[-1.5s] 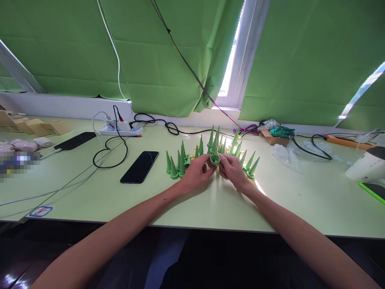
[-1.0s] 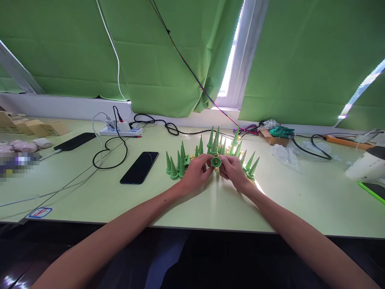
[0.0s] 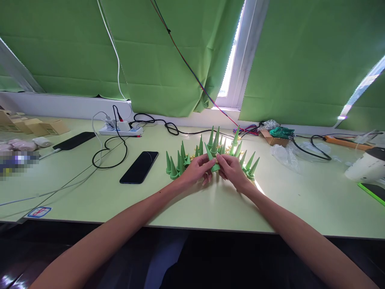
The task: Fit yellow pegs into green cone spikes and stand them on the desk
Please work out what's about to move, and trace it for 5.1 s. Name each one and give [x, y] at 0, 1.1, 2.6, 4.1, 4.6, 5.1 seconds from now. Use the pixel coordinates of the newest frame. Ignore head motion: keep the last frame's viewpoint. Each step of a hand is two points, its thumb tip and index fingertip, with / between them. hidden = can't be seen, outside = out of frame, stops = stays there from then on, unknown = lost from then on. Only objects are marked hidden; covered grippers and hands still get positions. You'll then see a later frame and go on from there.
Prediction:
left hand: [219, 160]/[217, 165] [220, 170]/[218, 170] [213, 168]/[216, 163] [215, 167]/[217, 165] [212, 160]/[207, 157] [218, 159]/[213, 166]

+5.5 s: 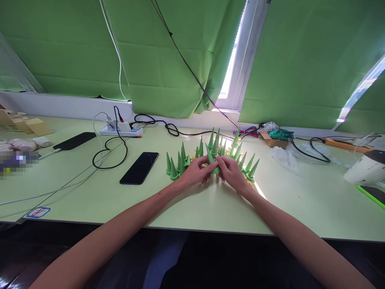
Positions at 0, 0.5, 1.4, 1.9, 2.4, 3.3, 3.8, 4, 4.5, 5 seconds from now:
left hand: [219, 163]/[217, 167] [220, 165]/[207, 170] [216, 168]/[214, 168] [215, 163]/[208, 156] [214, 154]/[213, 167] [219, 167]/[216, 165] [212, 168]/[217, 165] [212, 167]/[212, 161] [215, 157]/[211, 167] [219, 164]/[216, 169]

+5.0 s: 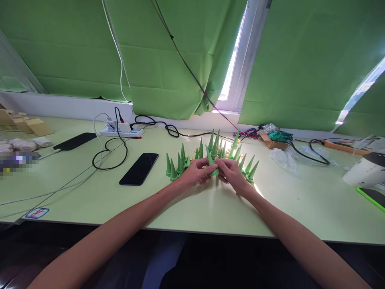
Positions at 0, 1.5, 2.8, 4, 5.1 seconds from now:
left hand: [218, 166]/[216, 170] [214, 164]/[209, 159] [215, 170]/[213, 159] [216, 159]/[210, 168] [216, 161]/[211, 167]

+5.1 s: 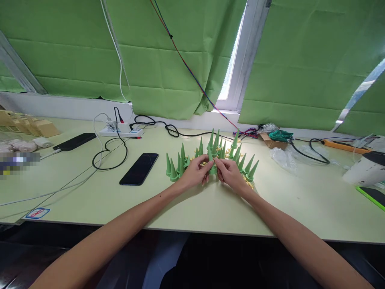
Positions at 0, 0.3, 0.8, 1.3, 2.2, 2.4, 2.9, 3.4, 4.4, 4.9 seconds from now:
left hand: [216, 161]/[211, 167] [212, 158]/[210, 169] [214, 161]/[209, 174] [214, 162]/[206, 174] [215, 161]/[209, 173] [215, 162]/[208, 173] [215, 163]/[208, 174] [213, 163]/[207, 174] [213, 161]/[207, 173] [214, 163]/[208, 169]
right hand: [215, 159]/[221, 173] [210, 168]/[222, 175] [209, 176]/[216, 181] [209, 177]/[217, 181] [209, 175]/[219, 179] [209, 175]/[219, 180] [209, 176]/[219, 181] [208, 177]/[219, 181] [207, 177]/[219, 180] [221, 160]/[219, 161]

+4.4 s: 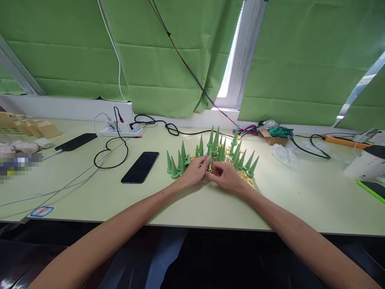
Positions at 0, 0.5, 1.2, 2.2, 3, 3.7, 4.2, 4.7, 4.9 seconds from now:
small yellow peg: hidden hidden [216, 165] [214, 159] [213, 157] [218, 154] stops
left hand: [213, 157]/[208, 169] [214, 159]/[208, 165] [211, 161]/[208, 165] [210, 159]/[207, 162] [210, 157]/[209, 163] [210, 162]/[207, 152] [211, 169]/[210, 167] [212, 168]/[213, 167] [212, 163]/[214, 163]
right hand: [207, 173]/[219, 176] [221, 156]/[219, 157] [218, 168]/[215, 168] [216, 159]/[216, 160] [216, 157]/[215, 160] [219, 155]/[219, 156] [218, 156]/[217, 158] [218, 156]/[219, 162] [222, 154]/[223, 160]

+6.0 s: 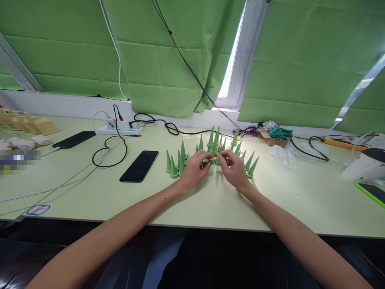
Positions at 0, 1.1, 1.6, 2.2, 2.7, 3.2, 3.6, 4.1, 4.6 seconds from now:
right hand: [219, 157]/[219, 160] [216, 158]/[215, 160] [215, 157]/[217, 163] [216, 155]/[225, 167] [216, 155]/[223, 166] stops

